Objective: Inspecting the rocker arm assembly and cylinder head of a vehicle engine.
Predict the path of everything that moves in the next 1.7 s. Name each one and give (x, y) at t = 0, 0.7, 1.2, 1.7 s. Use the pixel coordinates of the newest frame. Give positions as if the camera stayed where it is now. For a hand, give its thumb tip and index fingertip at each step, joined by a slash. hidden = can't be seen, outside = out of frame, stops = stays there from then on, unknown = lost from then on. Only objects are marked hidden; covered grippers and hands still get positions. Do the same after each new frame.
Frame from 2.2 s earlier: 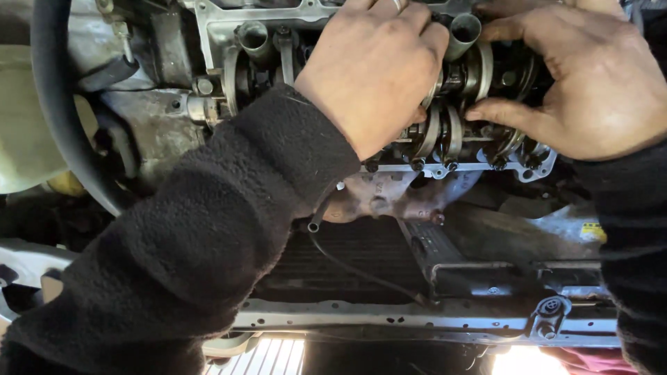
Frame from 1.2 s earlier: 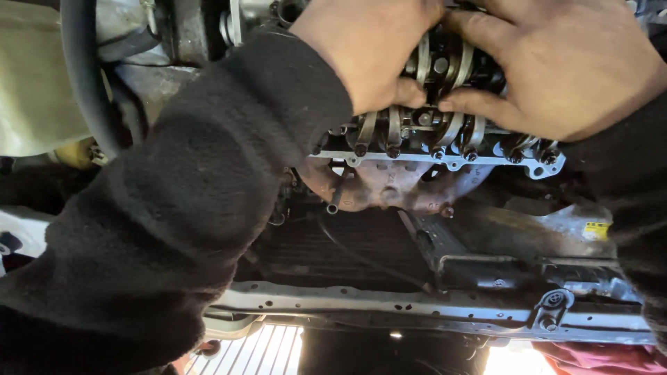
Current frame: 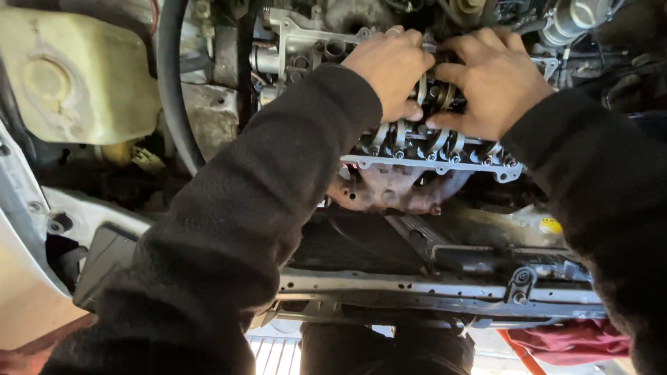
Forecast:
left hand: (416, 113)/(423, 65) (384, 110)/(398, 36) (335, 100)/(344, 40) (328, 113)/(325, 36)
right hand: (437, 125)/(440, 73) (414, 119)/(419, 39) (361, 115)/(363, 45) (361, 113)/(360, 37)

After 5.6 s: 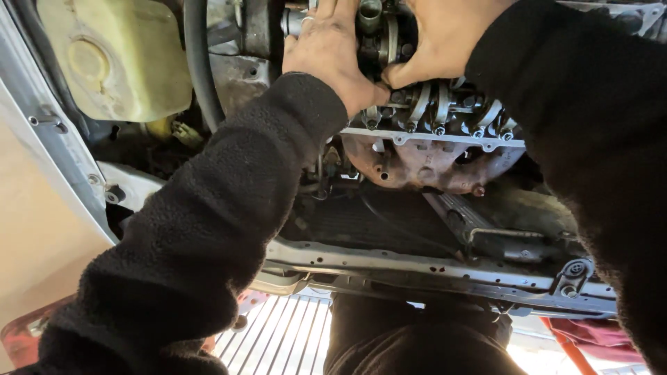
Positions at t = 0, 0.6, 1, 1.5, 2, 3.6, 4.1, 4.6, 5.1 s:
metal rocker arm shaft assembly: (448, 57) (449, 49) (451, 48) (450, 49) (445, 49) (440, 56) (442, 52) (490, 49) (499, 50)
left hand: (379, 92)/outside (377, 103)/outside (367, 99)/outside (355, 59)/outside (356, 56)/outside (362, 71)/(357, 2) (361, 73)/outside (441, 68)/outside (500, 77)/(533, 3)
right hand: (387, 83)/(371, 5) (387, 85)/outside (389, 83)/outside (389, 81)/(402, 4) (388, 77)/outside (389, 69)/(388, 17) (390, 69)/outside (616, 87)/outside (620, 70)/outside

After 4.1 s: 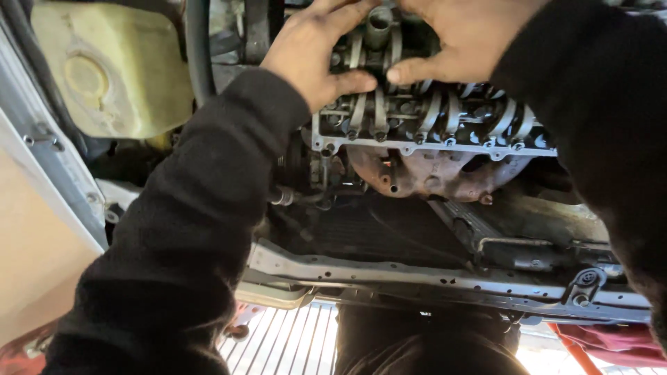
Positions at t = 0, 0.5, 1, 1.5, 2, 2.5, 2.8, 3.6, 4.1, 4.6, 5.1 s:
metal rocker arm shaft assembly: (453, 65) (505, 61) (513, 62) (529, 54) (499, 57) (516, 59) (544, 55) (634, 42) (630, 48) (594, 43) (573, 49)
left hand: (370, 87)/(373, 4) (455, 82)/(480, 0) (513, 89)/(547, 14) (513, 67)/outside (597, 62)/outside (612, 81)/(625, 14) (604, 90)/(627, 20) (640, 97)/outside (657, 89)/outside (583, 75)/outside (563, 87)/outside
right hand: (400, 82)/(385, 8) (632, 98)/outside (636, 80)/outside (652, 93)/outside (651, 87)/(659, 61) (656, 83)/outside (660, 84)/outside outside outside (666, 88)/outside (663, 88)/(664, 62)

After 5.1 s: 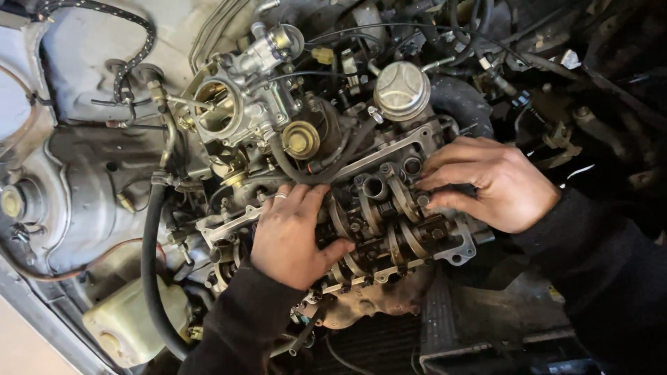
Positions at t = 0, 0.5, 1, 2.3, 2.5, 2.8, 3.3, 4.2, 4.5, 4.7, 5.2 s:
metal rocker arm shaft assembly: (325, 229) (327, 228) (318, 231) (326, 233) (327, 234) (330, 236) (325, 239) (328, 239) (333, 237) (325, 234) (298, 242)
left hand: (349, 245)/(322, 186) (345, 251)/(317, 185) (320, 258)/(299, 196) (275, 271)/(251, 209) (270, 277)/(248, 221) (271, 275)/(248, 221) (260, 285)/(228, 230) (228, 293)/(207, 240) (232, 291)/(210, 240) (231, 294)/(205, 243) (218, 279)/(210, 267)
right hand: (431, 211)/(424, 186) (431, 210)/(424, 186) (433, 208)/(426, 188) (443, 202)/(431, 186) (442, 200)/(429, 184) (445, 198)/(432, 182) (454, 196)/(447, 182) (482, 188)/(472, 169) (481, 183)/(473, 166) (470, 182)/(466, 165) (412, 213)/(423, 195)

